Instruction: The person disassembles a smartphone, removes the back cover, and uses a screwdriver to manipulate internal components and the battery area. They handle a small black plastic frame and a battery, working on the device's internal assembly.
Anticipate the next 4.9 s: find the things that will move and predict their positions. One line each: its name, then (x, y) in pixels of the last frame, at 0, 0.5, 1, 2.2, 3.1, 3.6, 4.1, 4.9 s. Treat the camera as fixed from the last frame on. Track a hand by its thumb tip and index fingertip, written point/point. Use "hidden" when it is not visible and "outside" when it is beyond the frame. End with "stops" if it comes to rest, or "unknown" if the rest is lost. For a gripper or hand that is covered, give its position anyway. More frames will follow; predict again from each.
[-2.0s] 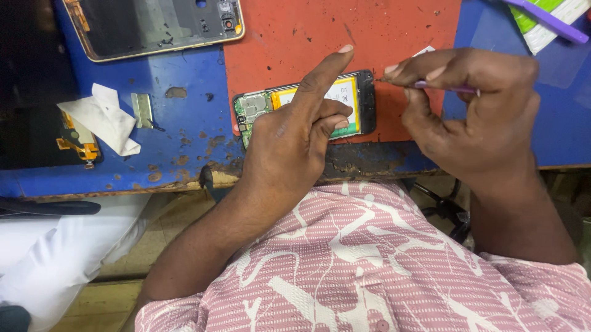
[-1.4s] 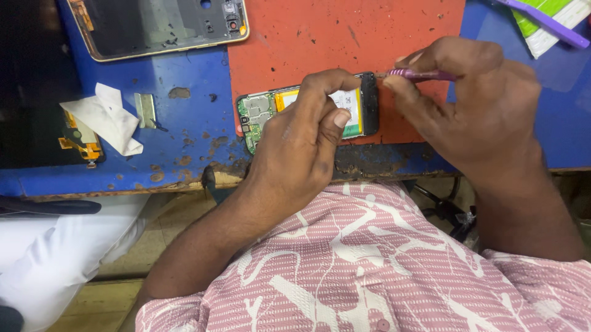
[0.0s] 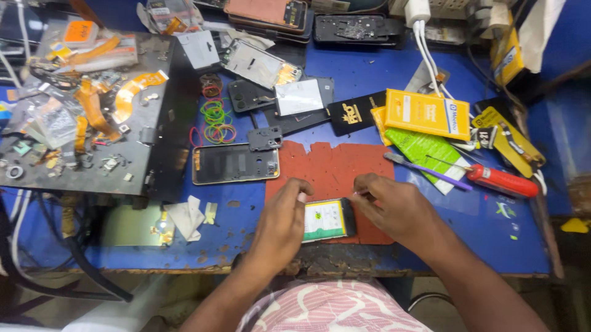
purple precision screwdriver: (368, 195) (362, 194) (359, 193) (361, 212) (370, 229) (374, 225) (354, 222) (377, 217)
opened smartphone with exposed battery: (314, 221) (314, 221) (314, 221) (314, 221) (303, 214) (303, 212) (303, 212) (310, 210)
left hand: (305, 194)/(307, 193) (310, 203)/(308, 191) (316, 211)/(306, 184) (324, 215)/(295, 170) (318, 234)/(316, 180) (319, 234)/(316, 180) (318, 234)/(317, 180) (321, 235)/(325, 183)
right hand: (352, 200)/(356, 186) (351, 204)/(355, 190) (349, 200)/(355, 190) (345, 215)/(369, 201) (358, 230)/(370, 227) (354, 232)/(366, 220) (349, 230)/(358, 223) (362, 222)/(373, 207)

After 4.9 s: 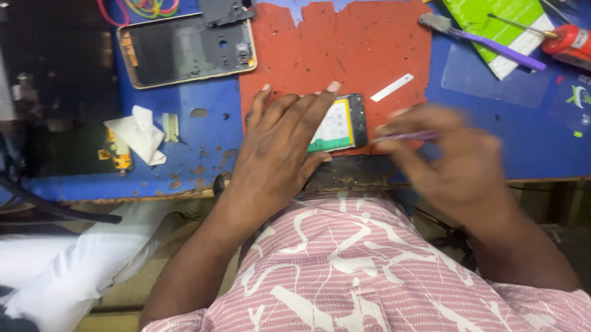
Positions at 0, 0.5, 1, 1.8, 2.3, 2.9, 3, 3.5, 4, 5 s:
purple precision screwdriver: (411, 136) (493, 108) (463, 85) (356, 146) (416, 119) (424, 105) (402, 120) (341, 149) (338, 153) (370, 151)
small black plastic frame: (227, 10) (227, 10) (264, 64) (311, 133) (403, 85) (362, 103) (337, 111) (310, 127) (311, 126) (315, 131)
opened smartphone with exposed battery: (309, 126) (349, 122) (349, 122) (349, 122) (349, 122) (349, 122) (349, 122) (346, 125) (348, 126) (351, 128)
left hand: (325, 157)/(332, 84) (279, 74)/(270, 32) (223, 19)/(219, 20) (314, 112)/(292, 57) (275, 105)/(273, 76) (240, 114)/(250, 119) (239, 118)/(247, 124) (272, 140)/(272, 132) (299, 157)/(296, 141) (305, 157)/(302, 118)
right hand: (387, 143)/(407, 122) (447, 100)/(483, 62) (431, 103)/(452, 75) (320, 163)/(324, 120) (463, 95)/(394, 85) (380, 145)/(371, 90) (348, 152)/(350, 100) (318, 164)/(308, 130) (324, 155)/(306, 133) (346, 135)/(332, 119)

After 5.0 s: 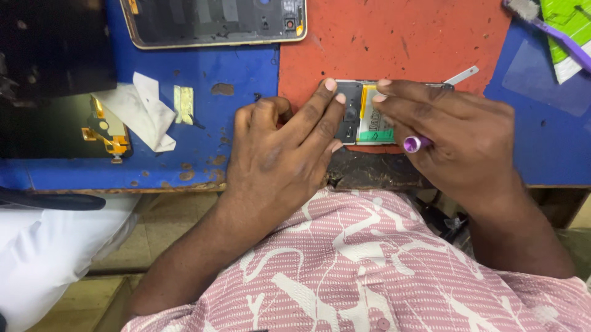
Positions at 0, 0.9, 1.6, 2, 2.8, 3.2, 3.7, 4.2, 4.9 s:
purple precision screwdriver: (416, 144) (371, 178) (438, 105) outside outside (432, 78) (443, 100) (434, 112) (428, 93)
small black plastic frame: (345, 113) (340, 113) (323, 132) (341, 103) stops
opened smartphone with exposed battery: (386, 113) (382, 116) (366, 142) (381, 113) stops
left hand: (335, 142)/(339, 97) (332, 144)/(339, 100) (315, 181)/(337, 151) (327, 166)/(328, 132) (309, 162)/(292, 119) (351, 127)/(340, 105) (354, 121)/(344, 114) (353, 122)/(343, 116) (350, 130)/(352, 96)
right hand: (387, 122)/(378, 102) (373, 152)/(353, 128) (432, 120)/(436, 100) (373, 0)/outside outside (415, 89)/(482, 47) (416, 106)/(499, 77) (408, 125)/(477, 98) (409, 95)/(453, 84)

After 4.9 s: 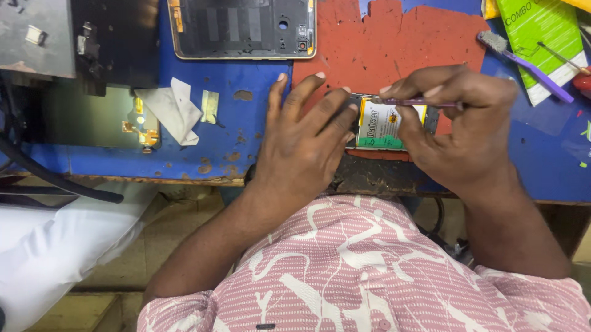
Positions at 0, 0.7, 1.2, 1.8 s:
purple precision screwdriver: (416, 102) (393, 97) (382, 105) (385, 80)
right hand: (400, 105)/(434, 93) (382, 101)/(415, 87) (376, 110)/(389, 93) (370, 102)/(382, 76)

